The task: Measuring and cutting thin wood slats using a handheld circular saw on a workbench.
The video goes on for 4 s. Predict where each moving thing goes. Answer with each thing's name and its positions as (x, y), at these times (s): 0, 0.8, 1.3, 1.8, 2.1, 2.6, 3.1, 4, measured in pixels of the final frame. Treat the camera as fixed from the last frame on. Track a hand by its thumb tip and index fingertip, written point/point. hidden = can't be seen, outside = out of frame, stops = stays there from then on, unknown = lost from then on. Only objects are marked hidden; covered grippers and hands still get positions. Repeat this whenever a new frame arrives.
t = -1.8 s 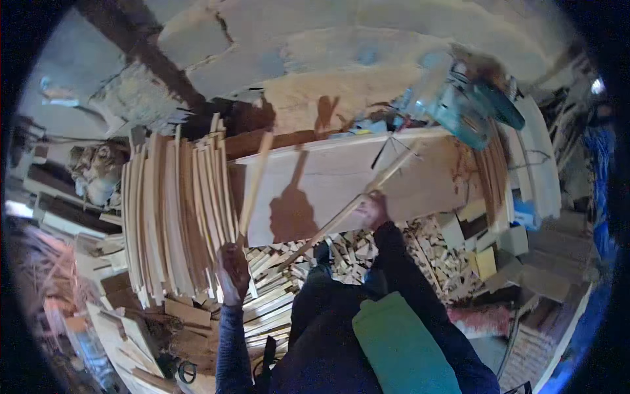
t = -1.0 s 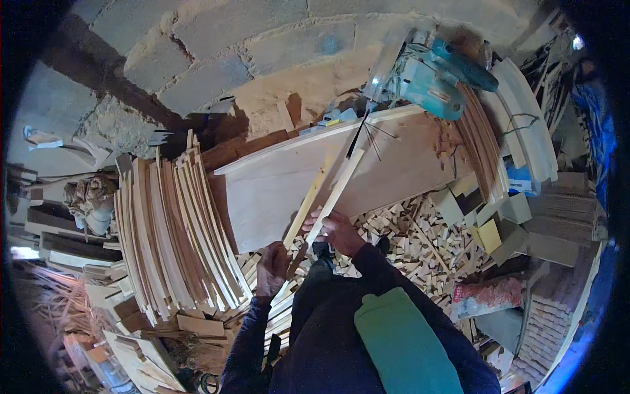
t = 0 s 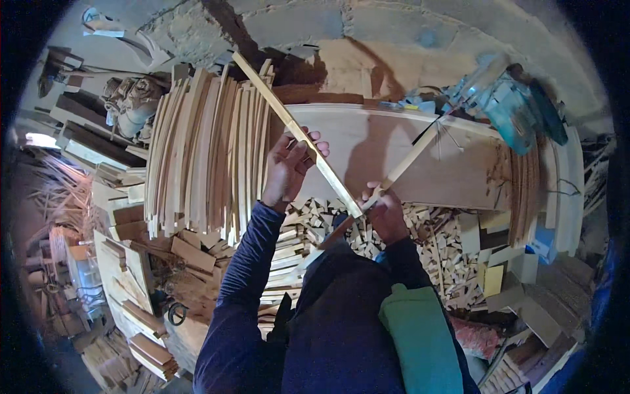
thin pale wood slat: (298, 135) (329, 170) (378, 179) (374, 199) (380, 192) (391, 210) (418, 221) (417, 206)
thin pale wood slat: (374, 197) (396, 198) (402, 195) (388, 198) (385, 193) (392, 213) (419, 222) (418, 207)
left hand: (302, 140)/(308, 128) (323, 167)/(332, 153) (366, 182)/(369, 173) (375, 206)/(386, 191) (373, 201)/(379, 194) (370, 218)/(374, 208) (402, 233)/(399, 227) (397, 221)/(397, 213)
right hand: (382, 189)/(371, 184) (402, 195)/(394, 189) (405, 195)/(396, 190) (401, 189)/(390, 188) (378, 188)/(375, 184) (466, 186)/(456, 172) (462, 190)/(457, 177) (458, 177)/(456, 169)

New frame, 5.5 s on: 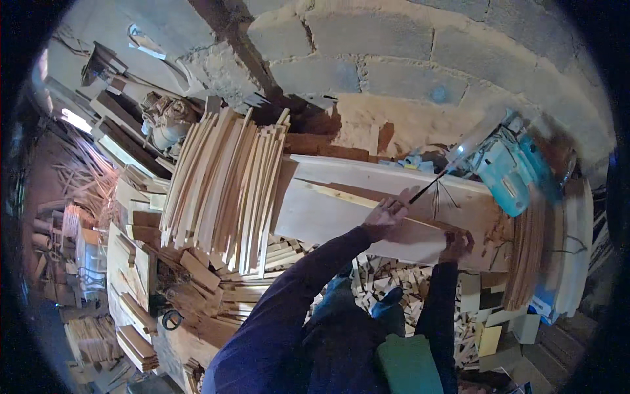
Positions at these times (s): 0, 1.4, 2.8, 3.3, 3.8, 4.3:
thin pale wood slat: (374, 205) (378, 189) (395, 209) (382, 199) (380, 204) (374, 216)
thin pale wood slat: (374, 207) (378, 190) (394, 210) (381, 200) (379, 206) (373, 217)
left hand: (398, 223)/(403, 213) (369, 200)/(382, 187) (370, 218)/(380, 202) (373, 215)/(386, 200) (364, 219)/(380, 204) (368, 229)/(380, 216)
right hand: (461, 231)/(466, 230) (444, 209)/(451, 210) (443, 222)/(447, 220) (450, 226)/(455, 224) (441, 222)/(449, 220) (443, 226)/(448, 223)

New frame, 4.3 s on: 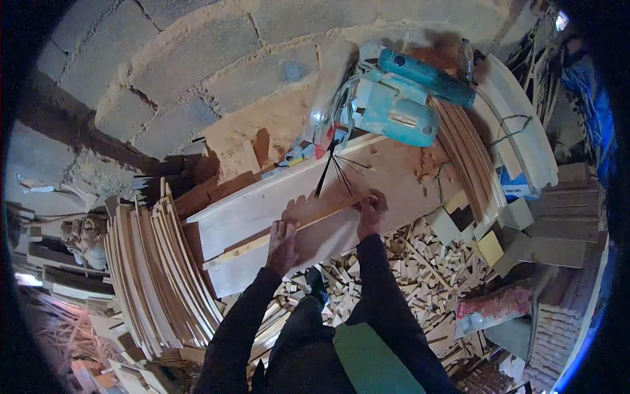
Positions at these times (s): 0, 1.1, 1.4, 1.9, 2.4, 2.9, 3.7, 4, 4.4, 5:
thin pale wood slat: (290, 230) (300, 238) (309, 247) (308, 238) (261, 285) (169, 284) hidden hidden hidden hidden
thin pale wood slat: (290, 230) (300, 239) (309, 248) (308, 239) (263, 286) (170, 283) hidden hidden hidden hidden
thin tan wood slat: hidden hidden hidden hidden hidden hidden hidden (176, 268) (260, 261) (255, 265)
left hand: (293, 245)/(296, 226) (308, 250)/(311, 232) (312, 258)/(313, 241) (313, 256)/(311, 234) (265, 297)/(260, 283) (169, 277)/(165, 274) (197, 246)/(192, 251) (174, 255)/(174, 257) (240, 281)/(235, 276) (185, 278)/(182, 283)
right hand: (365, 195)/(369, 188) (375, 200)/(381, 194) (372, 204)/(377, 196) (382, 202)/(385, 195) (360, 224)/(358, 219) (345, 248)/(346, 247) (336, 257)/(335, 259) (310, 262)/(308, 262) (256, 256)/(251, 254) (252, 256)/(248, 257)

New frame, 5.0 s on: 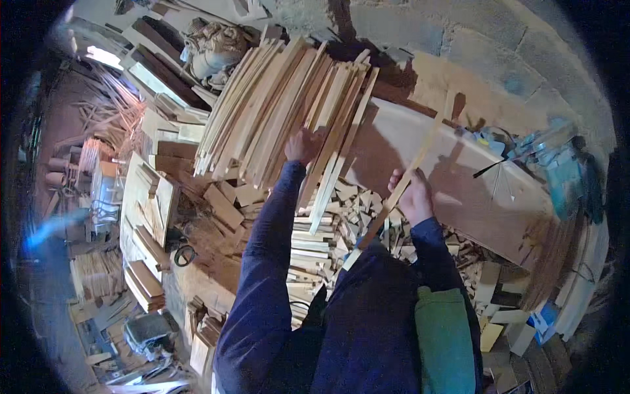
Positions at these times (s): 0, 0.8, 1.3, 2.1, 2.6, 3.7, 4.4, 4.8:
thin tan wood slat: (406, 179) (417, 185) (413, 200) (426, 207) (434, 206) (434, 143) (457, 149) (458, 147)
thin tan wood slat: (309, 143) (412, 186) (413, 198) (427, 205) (436, 204) (435, 141) (458, 147) (459, 145)
left hand: (319, 136)/(308, 137) (392, 203)/(396, 195) (384, 207)/(390, 196) (398, 212)/(399, 204) (413, 204)/(421, 195) (422, 139)/(422, 127) (425, 140)/(431, 134) (425, 136)/(430, 133)
right hand: (411, 171)/(405, 169) (434, 174)/(429, 171) (459, 200)/(474, 193) (468, 209)/(477, 207) (485, 220)/(489, 221) (488, 172)/(491, 174) (490, 166)/(495, 167) (487, 167)/(491, 165)

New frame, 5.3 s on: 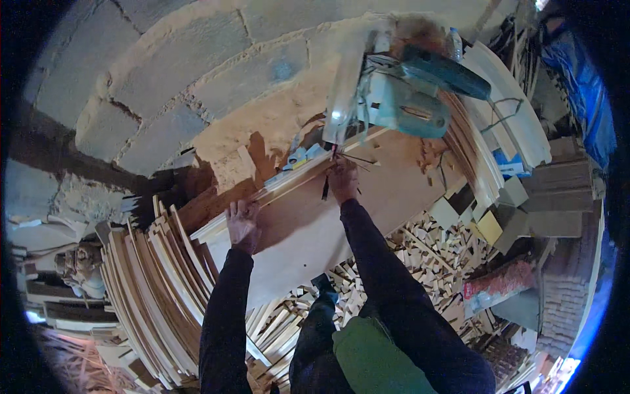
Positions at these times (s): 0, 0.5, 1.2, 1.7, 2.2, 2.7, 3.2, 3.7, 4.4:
left hand: (255, 224)/(255, 204) (254, 223)/(254, 204) (289, 191)/(274, 168) (291, 189)/(280, 167) stops
right hand: (329, 168)/(331, 159) (336, 163)/(336, 158) (416, 267)/(415, 266) (347, 184)/(341, 174) (337, 177)/(340, 167) (337, 170)/(336, 167) (331, 163)/(332, 161) (334, 164)/(336, 159) (363, 198)/(366, 181)

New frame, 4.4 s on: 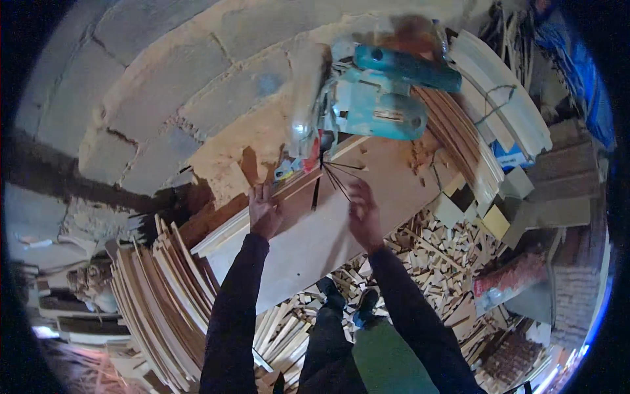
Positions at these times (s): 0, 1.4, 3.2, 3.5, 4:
left hand: (282, 203)/(270, 181) (283, 201)/(277, 195) (217, 263)/(211, 259) (217, 258)/(209, 256) (213, 257)/(211, 258)
right hand: (353, 205)/(354, 188) (328, 178)/(328, 167) (334, 173)/(332, 164) (331, 176)/(330, 168) (329, 178)/(328, 166)

